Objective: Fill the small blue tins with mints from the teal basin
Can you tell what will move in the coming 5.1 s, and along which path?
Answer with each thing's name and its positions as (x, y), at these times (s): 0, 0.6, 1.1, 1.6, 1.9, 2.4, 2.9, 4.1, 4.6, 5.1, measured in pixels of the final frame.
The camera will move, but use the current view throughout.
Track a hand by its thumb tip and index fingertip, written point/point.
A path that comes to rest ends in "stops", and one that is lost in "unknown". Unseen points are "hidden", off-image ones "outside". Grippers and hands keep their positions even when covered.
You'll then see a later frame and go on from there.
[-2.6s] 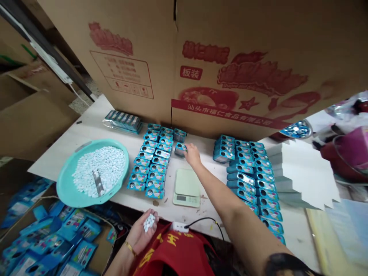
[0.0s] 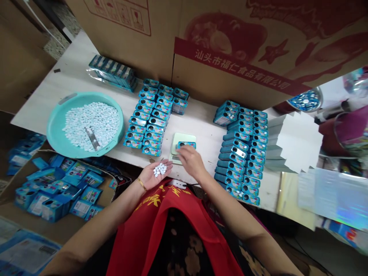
small blue tin: (186, 146) (186, 146) (186, 146) (186, 146) (186, 146) (186, 146) (184, 143) (178, 111) stops
small blue tin: (223, 117) (223, 117) (223, 117) (223, 117) (223, 117) (223, 117) (223, 117) (191, 140) (185, 148) (185, 148)
handful of white mints: (160, 169) (164, 177) (170, 161) (163, 163) (162, 177) (163, 178) (157, 173) (156, 175) (151, 178) (150, 179)
left hand: (161, 162)/(167, 160) (167, 169)/(170, 168) (172, 154)/(176, 152) (165, 157)/(171, 154) (166, 167)/(172, 166) (168, 171)/(171, 170) (160, 167)/(164, 165) (159, 168)/(162, 166) (155, 172)/(159, 169) (153, 173)/(158, 170)
right hand: (177, 156)/(173, 152) (171, 178)/(165, 175) (180, 157)/(174, 154) (188, 150)/(183, 147) (169, 180)/(164, 176) (170, 180)/(166, 177) (189, 145)/(186, 137) (197, 142)/(195, 144) (196, 149)/(193, 144) (188, 148)/(183, 146)

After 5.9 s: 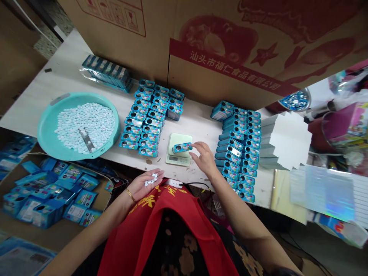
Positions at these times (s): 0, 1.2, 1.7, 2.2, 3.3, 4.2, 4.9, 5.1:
handful of white mints: (151, 180) (154, 168) (149, 178) (158, 176) (149, 166) (156, 181) stops
left hand: (156, 178)/(160, 170) (158, 167)/(161, 158) (153, 177)/(156, 168) (166, 172)/(169, 164) (155, 161)/(157, 153) (161, 173)/(165, 171) (161, 178)/(166, 174) (159, 177)/(164, 173)
right hand: (190, 155)/(187, 147) (189, 146)/(184, 144) (203, 150)/(201, 144) (167, 171)/(161, 166) (186, 149)/(184, 146) (164, 182)/(160, 183) (184, 150)/(180, 147) (195, 151)/(191, 148)

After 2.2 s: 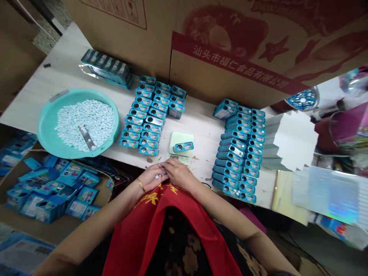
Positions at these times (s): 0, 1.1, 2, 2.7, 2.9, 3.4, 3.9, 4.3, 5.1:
small blue tin: (183, 147) (183, 147) (183, 147) (183, 147) (183, 147) (183, 147) (175, 121) (173, 116) (173, 116)
small blue tin: (224, 111) (224, 111) (224, 111) (224, 111) (224, 111) (224, 111) (224, 111) (223, 110) (199, 135)
handful of white mints: (158, 176) (149, 165) (156, 181) (156, 182) (153, 181) (152, 180) (144, 175) (147, 175) (155, 189)
left hand: (166, 172)/(169, 164) (156, 161)/(157, 152) (161, 173)/(165, 171) (161, 177)/(166, 174) (159, 176)/(164, 173) (156, 175)/(161, 170) (148, 171)/(151, 165) (152, 170)/(153, 164) (158, 181)/(160, 176)
right hand: (167, 171)/(161, 166) (187, 149)/(185, 146) (164, 183)/(160, 184) (185, 150)/(181, 147) (196, 151)/(193, 147) (191, 153)/(192, 139) (179, 125)/(178, 116) (225, 114)/(226, 107) (205, 136)/(204, 137)

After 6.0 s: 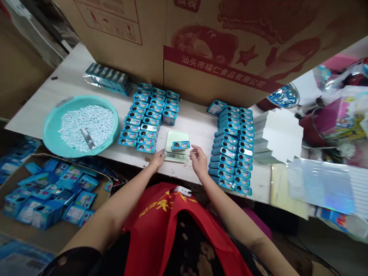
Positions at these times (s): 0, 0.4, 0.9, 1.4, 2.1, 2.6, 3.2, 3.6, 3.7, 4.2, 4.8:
small blue tin: (181, 146) (181, 146) (181, 146) (181, 146) (192, 148) (195, 149) (197, 144) stops
handful of white mints: hidden hidden (185, 174) (181, 178) (177, 153) (177, 156) (176, 175) (176, 179) (176, 179) (178, 167) (178, 177)
left hand: (165, 154)/(164, 149) (176, 157)/(176, 150) (186, 165)/(191, 167) (185, 170)/(187, 170) (175, 145)/(180, 145) (178, 149)/(181, 148) (177, 167)/(181, 166) (179, 170)/(181, 171) (180, 171)/(181, 172) (181, 161)/(186, 160) (180, 169)/(184, 169)
right hand: (192, 153)/(191, 146) (209, 158)/(207, 152) (193, 174)/(188, 168) (191, 173)/(188, 170) (191, 156)/(181, 150) (201, 152)/(199, 144) (194, 167)/(191, 158) (185, 178)/(180, 174) (184, 178)/(180, 176) (197, 144)/(194, 142) (185, 178)/(179, 172)

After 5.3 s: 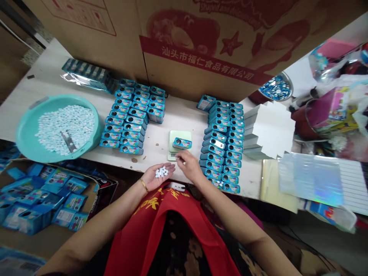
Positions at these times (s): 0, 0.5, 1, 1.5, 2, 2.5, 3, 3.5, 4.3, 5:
small blue tin: (182, 143) (182, 143) (182, 143) (182, 143) (182, 143) (182, 143) (182, 143) (181, 144) (153, 121) (153, 121)
small blue tin: (206, 103) (206, 103) (206, 103) (206, 103) (206, 103) (206, 103) (206, 103) (206, 103) (206, 103) (186, 125)
handful of white mints: (162, 172) (157, 174) (152, 178) (159, 173) (158, 176) (153, 178) (151, 179) (156, 171) (147, 175) (138, 178)
left hand: (164, 166)/(170, 163) (159, 168)/(165, 164) (155, 172)/(159, 168) (163, 166)/(168, 162) (160, 170)/(165, 167) (156, 172)/(160, 168) (155, 173)/(159, 169) (158, 163)/(162, 163) unknown
right hand: (177, 159)/(173, 158) (189, 144)/(185, 142) (201, 147)/(202, 141) (165, 174)/(162, 170) (185, 159)/(181, 157) (188, 142)/(184, 141) (194, 152)/(191, 150) (181, 152)/(182, 140) (187, 119)/(186, 115) (193, 125)/(188, 125)

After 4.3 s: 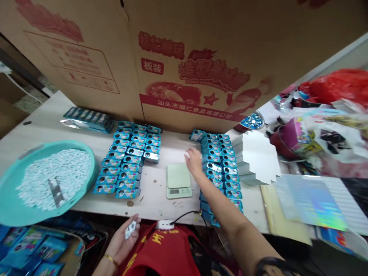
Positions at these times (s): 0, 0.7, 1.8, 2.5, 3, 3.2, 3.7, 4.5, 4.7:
small blue tin: (198, 136) (185, 160) (183, 179) stops
handful of white mints: (149, 225) (139, 231) (159, 223) (158, 221) (161, 228) (160, 226) (167, 204) (149, 225) (152, 219)
right hand: (185, 155)/(184, 151) (192, 162)/(187, 161) (179, 207)/(174, 202) (174, 204)/(169, 200) (165, 231)/(160, 225) (166, 231)/(159, 229) (180, 196)/(177, 194) (208, 185)/(206, 181) (206, 185)/(202, 182)

